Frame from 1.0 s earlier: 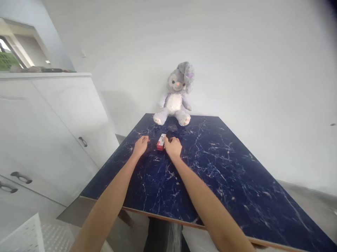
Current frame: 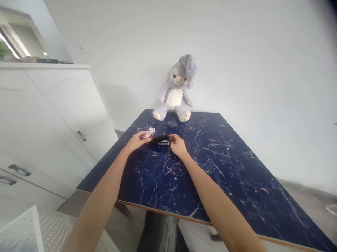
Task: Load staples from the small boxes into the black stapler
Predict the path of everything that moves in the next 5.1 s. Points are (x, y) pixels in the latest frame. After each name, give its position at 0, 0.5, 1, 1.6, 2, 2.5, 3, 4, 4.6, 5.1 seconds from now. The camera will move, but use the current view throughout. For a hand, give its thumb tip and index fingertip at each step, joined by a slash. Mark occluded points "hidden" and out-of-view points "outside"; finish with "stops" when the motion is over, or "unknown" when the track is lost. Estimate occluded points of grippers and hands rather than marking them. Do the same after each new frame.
red and white staple box: hidden hidden (137, 129) (156, 134) (173, 143) (177, 141) (177, 141) (180, 143) stops
left hand: (151, 140)/(149, 132) (150, 139)/(146, 130) (140, 131)/(137, 129) (150, 135)/(152, 130) (161, 142)/(163, 138) (162, 142)/(165, 138) (162, 144)/(166, 136) (163, 148)/(167, 136) stops
right hand: (173, 143)/(169, 137) (178, 143)/(174, 137) (177, 143)/(174, 140) (179, 140)/(180, 138) (174, 139)/(175, 138) (179, 137)/(177, 137) (175, 140)/(173, 138) (166, 148)/(174, 132) (163, 151)/(169, 135) (172, 141)/(170, 140)

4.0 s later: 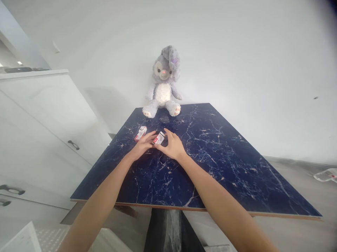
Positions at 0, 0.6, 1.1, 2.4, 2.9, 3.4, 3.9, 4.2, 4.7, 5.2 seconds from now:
black stapler with orange button: (154, 137) (154, 137) (154, 137) (154, 137) (152, 137) (155, 135) (156, 140) (155, 140) (145, 137) (145, 137)
red and white staple box: (159, 139) (158, 139) (159, 140) (141, 143) (137, 147) (132, 151) stops
left hand: (154, 146)/(157, 132) (154, 143)/(155, 131) (154, 143)/(157, 133) (143, 136)/(144, 135) (148, 141)/(149, 133) (154, 138)/(152, 133) (142, 135)/(140, 131) (143, 135)/(143, 135) (138, 138)/(135, 132) (141, 140)/(146, 138)
right hand: (156, 145)/(164, 128) (154, 148)/(158, 131) (162, 137)/(161, 136) (166, 139)/(170, 130) (163, 144)/(166, 131) (161, 146)/(164, 130) (162, 145)/(160, 137) (161, 145)/(160, 144) (154, 155)/(152, 146) (152, 159)/(150, 149)

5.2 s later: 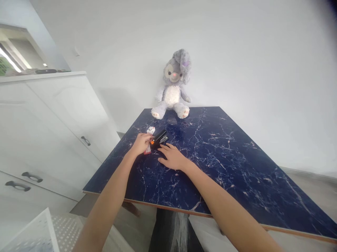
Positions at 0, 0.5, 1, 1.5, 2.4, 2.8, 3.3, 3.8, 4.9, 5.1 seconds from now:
red and white staple box: (147, 150) (147, 150) (144, 150) (148, 129) (143, 135) (160, 145) (190, 163) stops
red and white staple box: hidden hidden hidden hidden (161, 148) (168, 143) (169, 142) (171, 142) (169, 142) (168, 143)
red and white staple box: hidden hidden (148, 137) hidden hidden hidden hidden hidden (144, 145) (145, 147)
small white box with black print: (151, 130) (151, 130) (151, 130) (151, 130) (151, 130) (151, 130) (150, 130) (147, 131) (146, 140) (144, 141)
left hand: (149, 140)/(154, 138) (151, 142)/(154, 141) (149, 144)/(145, 145) (151, 135)/(146, 137) (144, 135)/(144, 134) (160, 148)/(157, 148) (153, 137)/(154, 138) (144, 131)/(146, 132) (150, 141)/(147, 137) (150, 140)/(147, 140)
right hand: (159, 159)/(157, 149) (159, 159)/(157, 150) (157, 158)/(157, 149) (161, 148)/(162, 137) (158, 152)/(161, 143) (166, 149)/(170, 144) (168, 147)/(171, 142) (172, 145)/(174, 141) (168, 147)/(171, 142) (166, 148)/(170, 142)

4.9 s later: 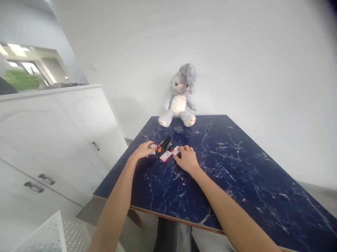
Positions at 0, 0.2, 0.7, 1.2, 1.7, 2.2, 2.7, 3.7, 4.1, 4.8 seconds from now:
black stapler with orange button: (164, 146) (164, 146) (174, 149) (208, 155) (207, 158) (208, 157) (208, 156) (196, 157) stops
red and white staple box: (176, 150) (174, 151) (178, 158) (195, 151) (195, 151) (195, 151) (195, 151) (195, 151) (194, 149) (199, 143)
red and white staple box: (152, 152) (152, 153) (161, 162) (172, 173) stops
small white box with black print: (153, 146) (152, 148) (164, 151) (181, 155) (178, 160) stops
left hand: (157, 148)/(155, 144) (157, 147)/(154, 147) (172, 157)/(174, 152) (188, 157)/(189, 153) (184, 155)/(186, 154) (181, 153)/(182, 152) (180, 154)/(182, 153) (182, 163)/(184, 156) (173, 158)/(176, 153) (173, 145)/(174, 145)
right hand: (175, 155)/(178, 150) (173, 156)/(177, 150) (181, 163)/(182, 158) (209, 160)/(204, 151) (205, 164)/(207, 162) (218, 159)/(221, 162) (199, 168)/(206, 170) (206, 156)/(200, 147) (199, 154)/(196, 148) (202, 149)/(202, 143)

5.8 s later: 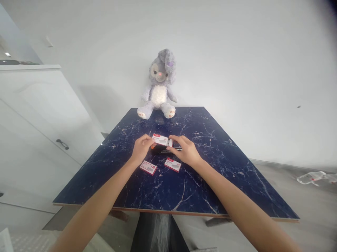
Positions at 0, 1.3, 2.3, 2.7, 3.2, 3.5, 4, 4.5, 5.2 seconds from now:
red and white staple box: (161, 140) (160, 143) (162, 141) (163, 140) (163, 147) (165, 162) (166, 154) (162, 159) (162, 159)
left hand: (154, 139)/(152, 143) (159, 145)/(160, 138) (161, 146)/(161, 138) (161, 145)/(161, 136) (162, 152)/(164, 143) (165, 159)/(166, 157) (163, 151)/(161, 151) (162, 152)/(160, 153) (155, 143)/(152, 149)
right hand: (170, 148)/(170, 136) (175, 145)/(170, 141) (177, 138)/(182, 143) (177, 138)/(182, 144) (185, 133)/(181, 141) (184, 134)/(183, 140) (180, 140)/(179, 136) (183, 138)/(182, 135) (179, 149)/(176, 148)

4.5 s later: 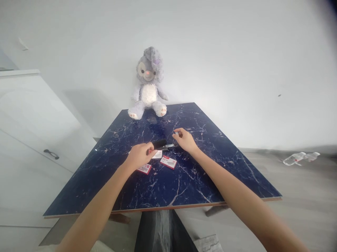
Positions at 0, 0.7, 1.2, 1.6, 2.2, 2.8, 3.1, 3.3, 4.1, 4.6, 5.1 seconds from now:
black stapler with orange button: (161, 145) (156, 147) (156, 147) (155, 147) (156, 146) (154, 147) (155, 147) (155, 146) (153, 147) stops
left hand: (155, 151)/(153, 153) (147, 143)/(145, 149) (146, 143)/(145, 149) (147, 143)/(145, 149) (147, 143)/(145, 149) (147, 153)/(149, 140) (147, 153)/(149, 140) (147, 153)/(149, 140) (147, 154)/(150, 141) (147, 154)/(150, 142) (148, 154)/(150, 148)
right hand: (174, 135)/(174, 132) (172, 147)/(169, 145) (171, 147)/(168, 146) (171, 147)/(169, 146) (171, 147)/(169, 145) (182, 144)/(176, 142) (179, 145)/(175, 143) (177, 145)/(173, 143) (171, 147)/(172, 147) (170, 147)/(169, 147) (169, 147)/(169, 147)

